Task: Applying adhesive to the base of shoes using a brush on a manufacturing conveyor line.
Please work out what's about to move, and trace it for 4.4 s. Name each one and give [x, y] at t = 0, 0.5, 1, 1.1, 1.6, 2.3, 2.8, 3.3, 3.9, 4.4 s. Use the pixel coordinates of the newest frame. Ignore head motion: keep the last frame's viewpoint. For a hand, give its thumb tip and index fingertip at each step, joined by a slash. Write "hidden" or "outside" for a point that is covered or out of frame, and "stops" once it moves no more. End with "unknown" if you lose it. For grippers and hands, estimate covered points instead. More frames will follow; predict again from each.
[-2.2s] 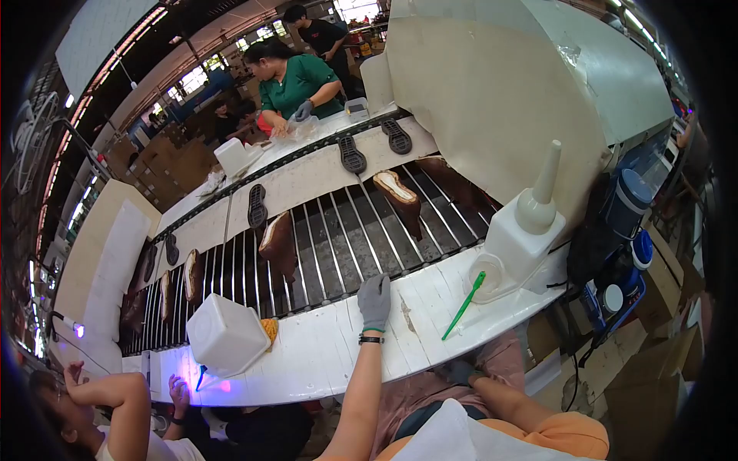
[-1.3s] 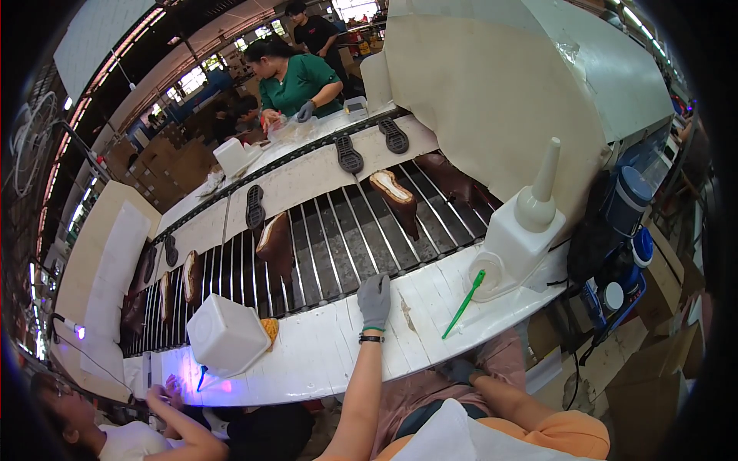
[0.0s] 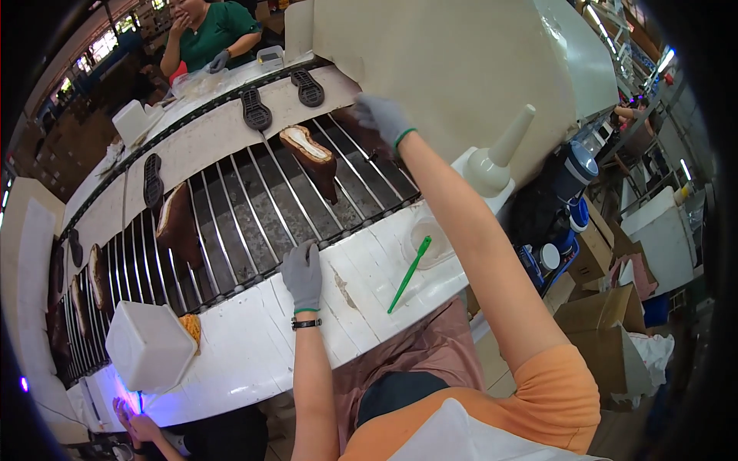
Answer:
brown leather ankle boot: [367, 138] [376, 135] [360, 117] [355, 107] [311, 274] [310, 338] [321, 351] [347, 349] [346, 347] [369, 339]
green-handled glue brush: [409, 274] [409, 274] [409, 274] [409, 274] [409, 274] [411, 275] [461, 236] [450, 246] [452, 247] [417, 261]
left hand: [313, 246]/[311, 243] [318, 248]/[316, 244] [318, 244]/[315, 241] [319, 243]/[316, 240] [317, 296]/[293, 271] [350, 339]/[313, 328] [353, 354]/[328, 336] [377, 360]/[354, 335] [379, 347]/[343, 327] [399, 334]/[356, 311]
right hand: [358, 94]/[353, 100] [389, 118]/[399, 118] [364, 108]/[389, 92] [360, 100]/[385, 81] [397, 234]/[385, 192] [411, 271]/[404, 266] [468, 243]/[467, 233] [457, 251]/[463, 249] [462, 255]/[457, 256] [438, 276]/[425, 273]

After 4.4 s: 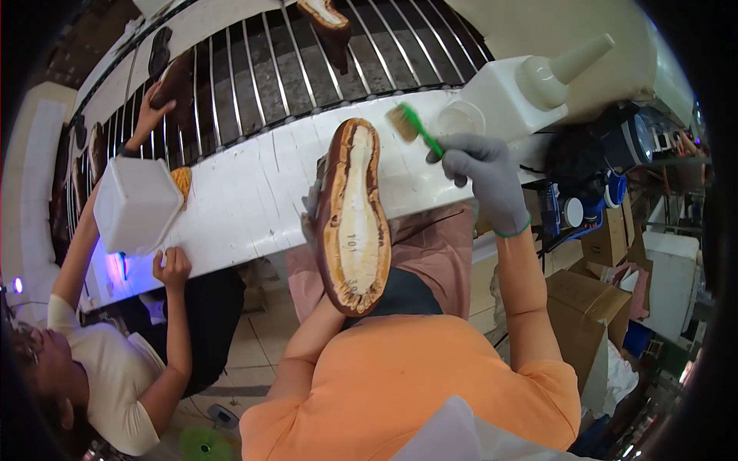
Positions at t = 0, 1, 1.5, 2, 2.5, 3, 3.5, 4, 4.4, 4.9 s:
brown leather ankle boot: [352, 217] [369, 219] [370, 223] [363, 221] [356, 213] [359, 209] [366, 222] [366, 168] [363, 147] [335, 123]
green-handled glue brush: [427, 137] [401, 189] [395, 147] [390, 146] [376, 249] [392, 267] [411, 239] [408, 160] [410, 92] [384, 147]
left hand: [387, 220]/[343, 180] [403, 239]/[350, 221] [402, 230]/[345, 225] [376, 236]/[348, 192] [339, 229]/[353, 192] [359, 227]/[339, 178] [392, 239]/[368, 176] [368, 226]/[384, 155] [349, 187]/[366, 143] [322, 168]/[344, 121]
right hand: [448, 163]/[433, 155] [417, 202]/[409, 188] [414, 156]/[410, 150] [407, 156]/[403, 149] [406, 258]/[393, 241] [416, 277]/[405, 261] [437, 253]/[423, 235] [434, 177]/[425, 150] [444, 110]/[433, 85] [423, 151]/[413, 138]

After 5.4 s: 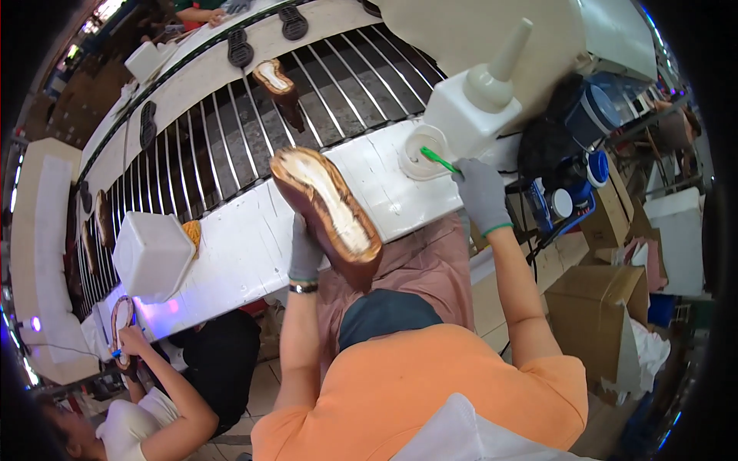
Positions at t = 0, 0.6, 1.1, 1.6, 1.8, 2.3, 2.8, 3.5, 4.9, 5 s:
brown leather ankle boot: [329, 213] [332, 236] [350, 224] [359, 232] [362, 229] [362, 230] [361, 233] [341, 214] [387, 260] [389, 262]
green-handled glue brush: [443, 163] [430, 164] [397, 227] [356, 164] [340, 131] [339, 132] [370, 178] [371, 184] [404, 241] [403, 240]
left hand: [295, 212]/[314, 196] [293, 231]/[327, 213] [317, 214]/[322, 192] [348, 238]/[330, 198] [360, 241]/[336, 198] [356, 238]/[338, 195] [351, 241]/[340, 201] [306, 205]/[314, 186] [371, 213]/[391, 201] [382, 225]/[396, 207]
right hand: [456, 174]/[459, 169] [443, 167]/[434, 178] [425, 229]/[410, 214] [382, 170]/[371, 154] [372, 139]/[363, 126] [367, 138]/[358, 130] [402, 175]/[390, 162] [404, 186]/[397, 179] [427, 232]/[409, 218] [424, 232]/[407, 217]

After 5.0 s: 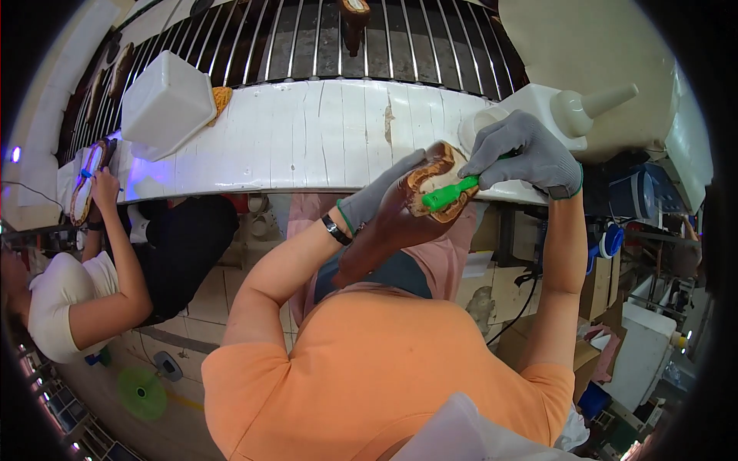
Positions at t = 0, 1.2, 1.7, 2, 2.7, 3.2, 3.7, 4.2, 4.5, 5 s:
brown leather ankle boot: [413, 210] [388, 175] [373, 134] [365, 133] [362, 142] [362, 142] [362, 142] [362, 142] [362, 142] [372, 128]
green-handled glue brush: [458, 189] [486, 74] [441, 145] [445, 139] [457, 136] [459, 134] [458, 133] [452, 136] [439, 156] [409, 193]
left hand: [434, 168]/[448, 161] [407, 131]/[403, 122] [380, 192]/[378, 124] [368, 206]/[384, 142] [364, 202]/[383, 175] [359, 205]/[384, 188] [364, 219]/[360, 218] [335, 183]/[336, 190] [366, 194]/[361, 166] [367, 183]/[367, 124]
right hand: [482, 192]/[472, 170] [501, 108]/[494, 100] [453, 160]/[444, 162] [451, 157]/[442, 152] [460, 155]/[450, 146] [461, 152]/[452, 144] [460, 151]/[451, 143] [454, 155]/[445, 147] [446, 172]/[436, 167] [427, 197]/[420, 190]

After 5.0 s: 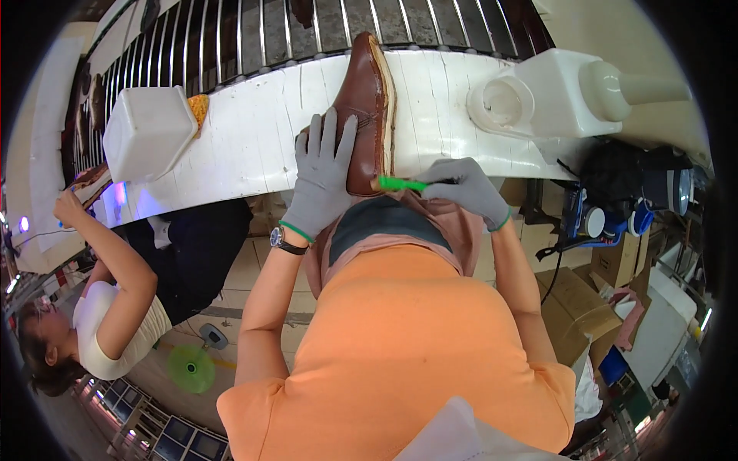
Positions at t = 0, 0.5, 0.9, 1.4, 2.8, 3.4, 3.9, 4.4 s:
brown leather ankle boot: [362, 115] [345, 107] [279, 82] [284, 95] outside stops
green-handled glue brush: [411, 186] [414, 186] [464, 132] [457, 131] [450, 124] stops
left hand: [365, 178]/[352, 119] [341, 166]/[314, 100] [284, 119]/[272, 118] [283, 135]/[273, 143] [383, 44]/[368, 29] [379, 64]/[372, 50] stops
right hand: [431, 190]/[423, 181] [438, 191]/[429, 185] [469, 148]/[449, 139] [465, 148]/[446, 140] [456, 141]/[437, 133] stops

